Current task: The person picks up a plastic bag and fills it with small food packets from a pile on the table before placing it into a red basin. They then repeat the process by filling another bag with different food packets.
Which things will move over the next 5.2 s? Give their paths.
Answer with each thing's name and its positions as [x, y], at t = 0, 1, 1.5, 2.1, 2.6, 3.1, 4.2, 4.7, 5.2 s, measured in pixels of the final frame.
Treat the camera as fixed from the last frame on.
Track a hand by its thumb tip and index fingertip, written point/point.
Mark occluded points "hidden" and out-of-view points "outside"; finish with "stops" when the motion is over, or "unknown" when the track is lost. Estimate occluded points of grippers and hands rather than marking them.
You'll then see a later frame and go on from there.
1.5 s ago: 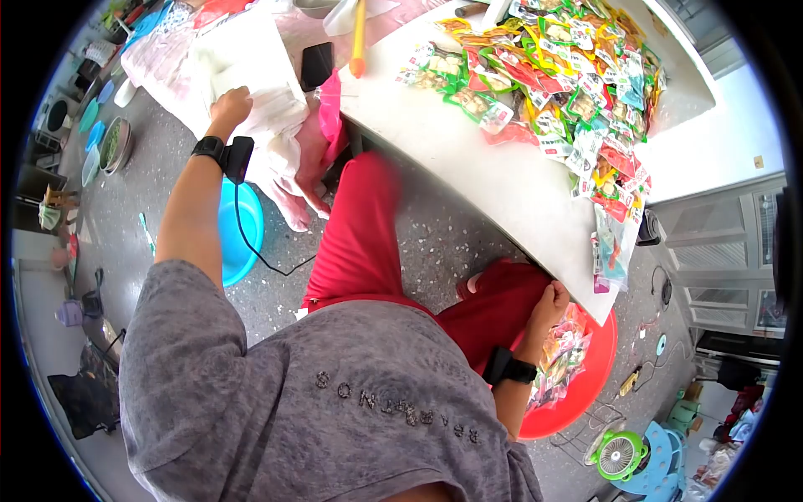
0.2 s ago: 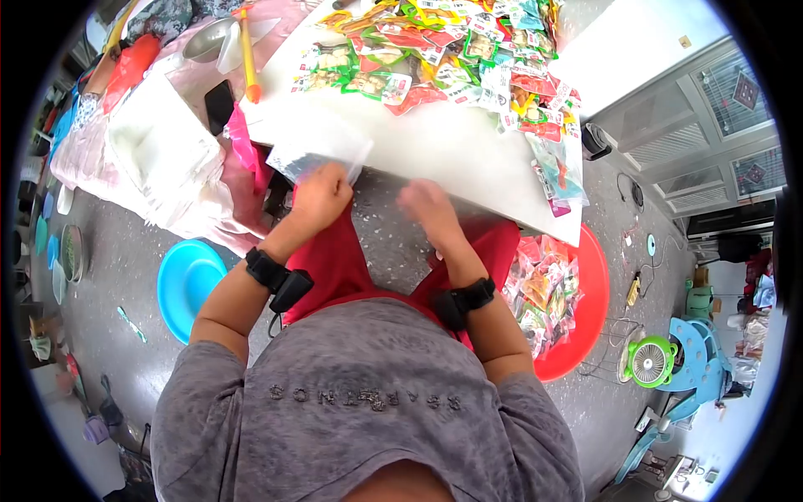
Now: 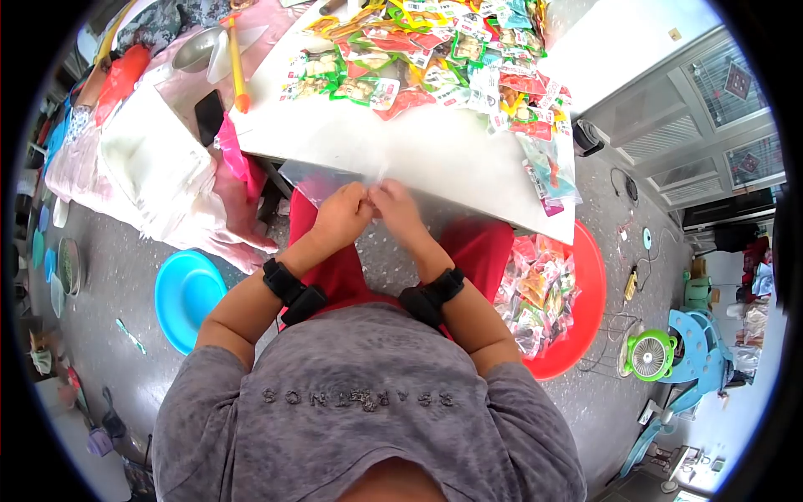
clear plastic bag: [331, 181] [368, 150] [395, 127] [446, 186] [459, 184] [465, 192] [448, 147] stops
small red snack packet: [405, 103] [405, 103] [417, 98] [426, 147] [440, 143] [451, 161] [457, 178] [441, 180] [439, 160]
left hand: [363, 200]/[359, 198] [376, 141]/[378, 136] [401, 132]/[403, 128] [415, 198]/[416, 193] [416, 183]/[418, 175] [419, 196]/[423, 188] [439, 173]/[444, 166] [435, 169]/[437, 166] [444, 176]/[445, 173]
right hand: [374, 188]/[371, 189] [420, 159]/[418, 155] [435, 157]/[432, 154] [449, 162]/[436, 164] [450, 163]/[474, 138] [453, 166]/[456, 153] [459, 165]/[453, 169] [447, 190]/[446, 174] [454, 187]/[465, 175]

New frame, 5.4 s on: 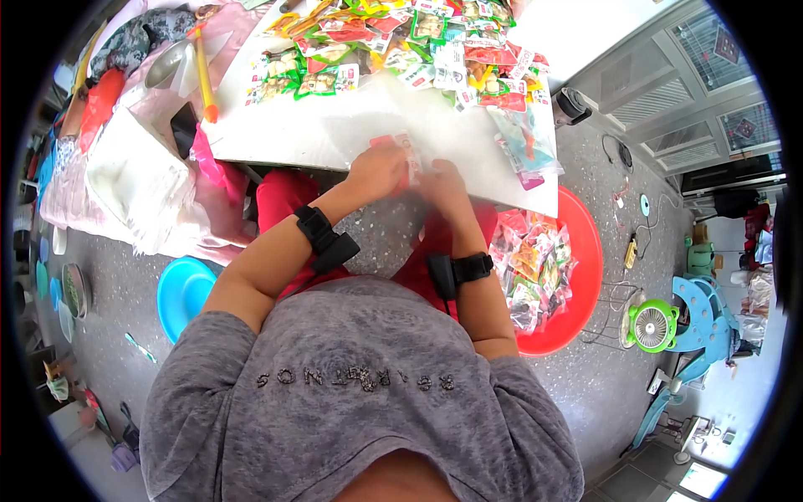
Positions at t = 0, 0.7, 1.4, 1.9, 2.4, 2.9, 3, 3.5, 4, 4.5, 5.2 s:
clear plastic bag: [373, 141] [377, 131] [366, 125] [366, 125] [366, 125] [366, 125] [366, 125] [366, 125] [363, 144] stops
small red snack packet: [394, 152] [381, 126] [368, 125] stops
large red and white snack packet: hidden hidden hidden hidden [391, 100] [411, 146] [413, 167] [441, 188] [447, 190] [451, 188] [451, 196]
large red and white snack packet: hidden hidden hidden hidden [396, 73] [385, 92] stops
left hand: [402, 163]/[404, 157] [403, 166]/[414, 155] [361, 84]/[361, 67] [349, 41]/[357, 34] [374, 106]/[381, 98] [384, 141]/[393, 134] [385, 160]/[395, 153] [384, 176]/[383, 170] [389, 180]/[383, 178] [403, 176]/[393, 172] [417, 182]/[422, 158]
right hand: [421, 178]/[432, 165] [410, 174]/[410, 173] [448, 151]/[447, 149] [447, 149]/[446, 147] [450, 151]/[452, 146] [447, 171]/[438, 172] [442, 191]/[435, 190] [475, 202]/[467, 204] [476, 206]/[469, 211] [477, 205]/[471, 208] [480, 213]/[474, 213]

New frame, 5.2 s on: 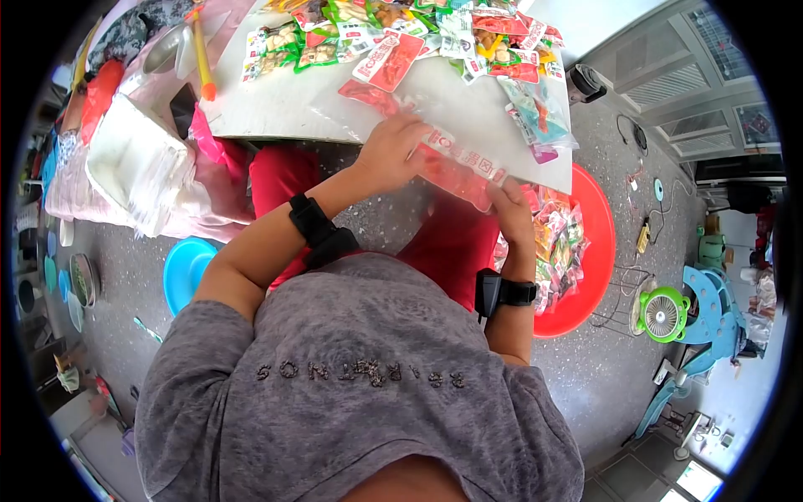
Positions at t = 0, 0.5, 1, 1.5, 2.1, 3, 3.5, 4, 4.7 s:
clear plastic bag: [364, 110] [364, 113] [363, 112] [364, 112] [366, 124] [368, 134] [368, 134] [368, 134] [368, 127]
large red and white snack packet: [458, 167] [447, 170] [477, 161] [449, 156] [393, 120] [374, 122] [374, 122] [374, 122] [354, 111]
large red and white snack packet: [389, 59] [389, 59] [389, 59] [389, 59] [389, 59] [397, 67] [406, 64] [425, 149] [459, 191]
left hand: [421, 152]/[426, 126] [445, 161]/[454, 152] [425, 148]/[416, 132] [409, 139]/[405, 136] [412, 145]/[407, 141] [389, 85]/[377, 65] [390, 67]/[389, 45] [414, 129]/[429, 121] [399, 170]/[402, 147]
right hand: [489, 185]/[483, 185] [482, 186]/[476, 171] [493, 180]/[494, 169] [468, 174]/[464, 160] [418, 140]/[412, 137] [420, 150]/[418, 146] [453, 145]/[450, 143] [473, 149]/[471, 135] [495, 198]/[491, 196]

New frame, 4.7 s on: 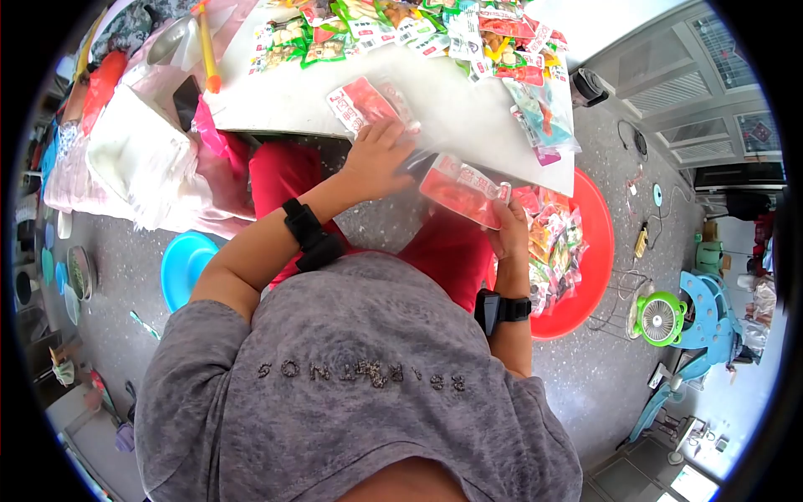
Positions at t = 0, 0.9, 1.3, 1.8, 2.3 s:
large red and white snack packet: [464, 191] [428, 137] [376, 109] stops
left hand: [405, 168]/[409, 145] [411, 150]/[407, 143] [406, 155]/[406, 148] [388, 178]/[397, 141] [376, 143]/[397, 121]
right hand: [499, 198]/[495, 197] [441, 151]/[434, 151] [408, 146]/[398, 139] [425, 152]/[424, 142] [463, 150]/[469, 142]

